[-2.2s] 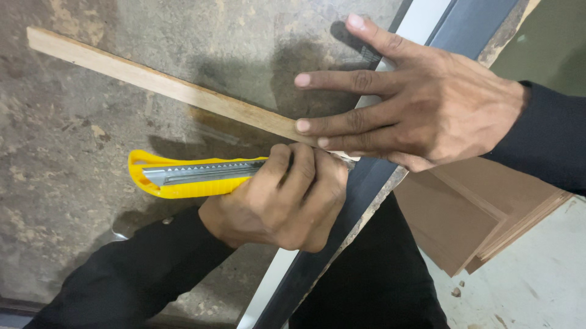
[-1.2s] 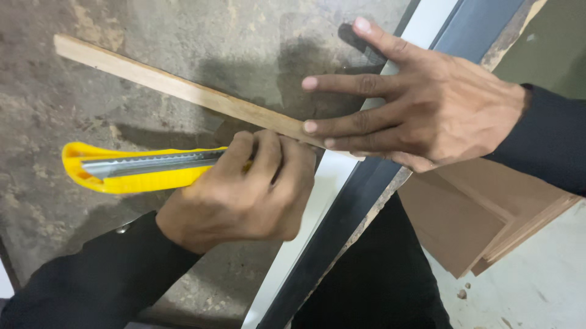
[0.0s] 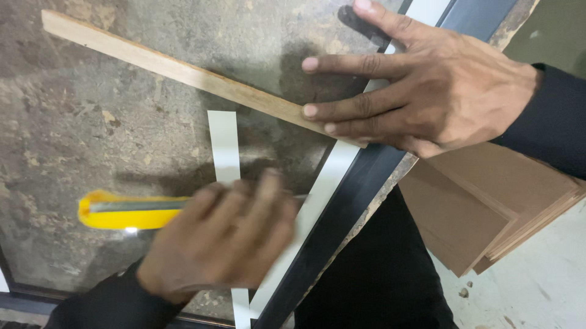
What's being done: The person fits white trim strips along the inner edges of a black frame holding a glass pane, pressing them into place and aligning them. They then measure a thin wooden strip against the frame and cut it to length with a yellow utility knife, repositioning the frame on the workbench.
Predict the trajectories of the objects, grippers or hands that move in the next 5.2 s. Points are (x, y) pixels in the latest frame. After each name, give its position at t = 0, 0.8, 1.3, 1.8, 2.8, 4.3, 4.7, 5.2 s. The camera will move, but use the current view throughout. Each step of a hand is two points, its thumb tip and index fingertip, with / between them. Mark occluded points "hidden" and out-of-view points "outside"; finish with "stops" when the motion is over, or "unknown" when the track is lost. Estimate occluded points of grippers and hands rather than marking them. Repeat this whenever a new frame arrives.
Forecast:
yellow utility knife: (179, 210) (241, 151) (239, 152) (237, 155) (191, 172) (240, 180) (196, 178) (195, 174)
left hand: (288, 209)/(279, 193) (338, 169)/(334, 143) (342, 164)/(336, 141) (340, 166)/(333, 141) (316, 159)/(305, 127) (342, 160)/(334, 135) (327, 157)/(315, 126) (297, 182)/(295, 155)
right hand: (389, 140)/(343, 131) (386, 138)/(338, 132) (389, 137)/(338, 131) (388, 145)/(342, 138) (381, 150)/(337, 143) (390, 148)/(345, 141) (381, 149)/(339, 141) (377, 135)/(343, 126)

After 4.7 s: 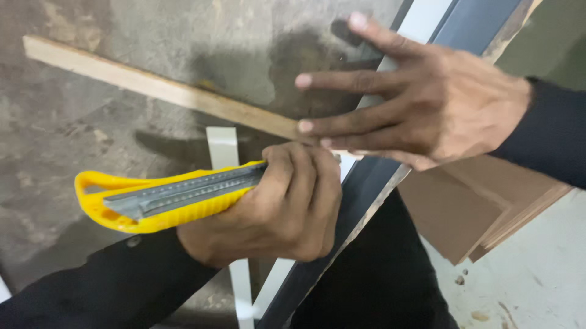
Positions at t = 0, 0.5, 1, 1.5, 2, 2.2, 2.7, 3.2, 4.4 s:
yellow utility knife: (194, 194) (193, 190) outside (325, 252) (322, 205) (319, 198) (316, 201) (313, 209) outside
thin wooden strip: (190, 98) (204, 90) (230, 43) outside (320, 92) (305, 89) (291, 82) (292, 84) outside
white trim strip: (282, 265) (282, 265) (282, 265) (282, 265) (270, 238) (273, 228) (278, 243) (308, 266) outside
left hand: (321, 167)/(308, 138) (293, 193)/(290, 167) (252, 303)/(248, 288) (363, 188)/(326, 184) (322, 154)/(286, 143) (321, 149)/(290, 139) (303, 146)/(294, 140) (311, 156)/(298, 140) outside
right hand: (374, 154)/(333, 147) (371, 139)/(337, 131) (349, 89)/(334, 69) outside (356, 40)/(332, 24) (343, 32)/(319, 28) (342, 29)/(328, 21) (344, 27)/(339, 14) outside

